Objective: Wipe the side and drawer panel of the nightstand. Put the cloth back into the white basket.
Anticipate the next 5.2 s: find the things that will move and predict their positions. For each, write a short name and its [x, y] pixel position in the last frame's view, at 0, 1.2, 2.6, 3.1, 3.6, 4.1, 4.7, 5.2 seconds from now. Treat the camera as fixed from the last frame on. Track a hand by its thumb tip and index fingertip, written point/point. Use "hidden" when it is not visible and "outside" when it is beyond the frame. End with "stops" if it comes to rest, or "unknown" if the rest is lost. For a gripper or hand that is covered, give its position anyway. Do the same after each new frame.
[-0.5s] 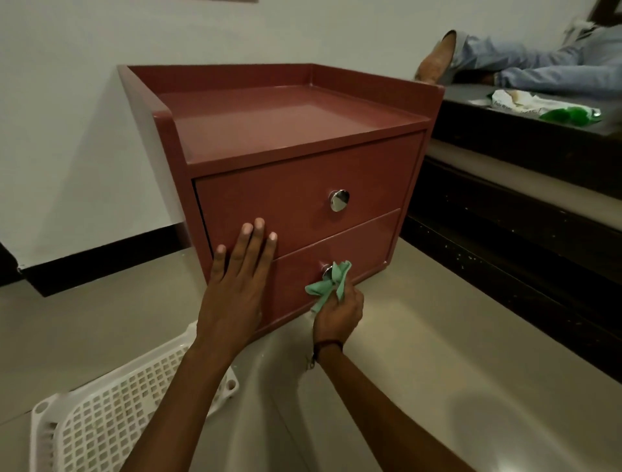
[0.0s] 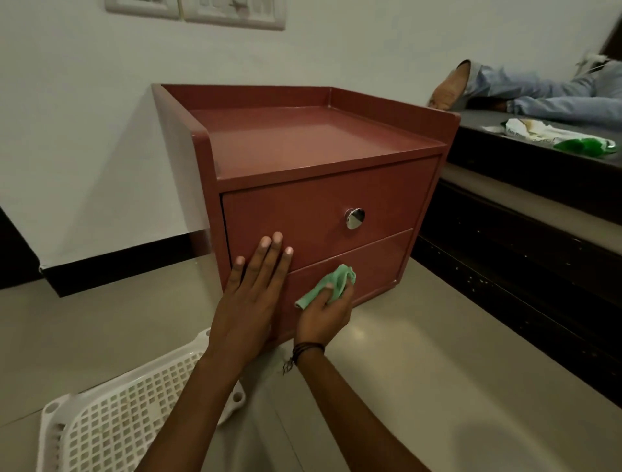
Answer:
green cleaning cloth: [329, 285] [330, 275] [331, 270] [313, 264] [330, 242] [218, 330] [132, 389] [159, 370]
left hand: [249, 301]/[279, 243] [272, 296]/[282, 247] [267, 294]/[281, 249] [294, 295]/[292, 246] [318, 225]/[313, 202] [198, 321]/[186, 283] [86, 373]/[102, 341] [82, 364]/[48, 327]
right hand: [328, 285]/[338, 274] [307, 300]/[311, 266] [301, 285]/[327, 257] [290, 276]/[304, 259] [329, 243]/[318, 228] [223, 311]/[196, 286] [133, 372]/[127, 335] [151, 411]/[136, 388]

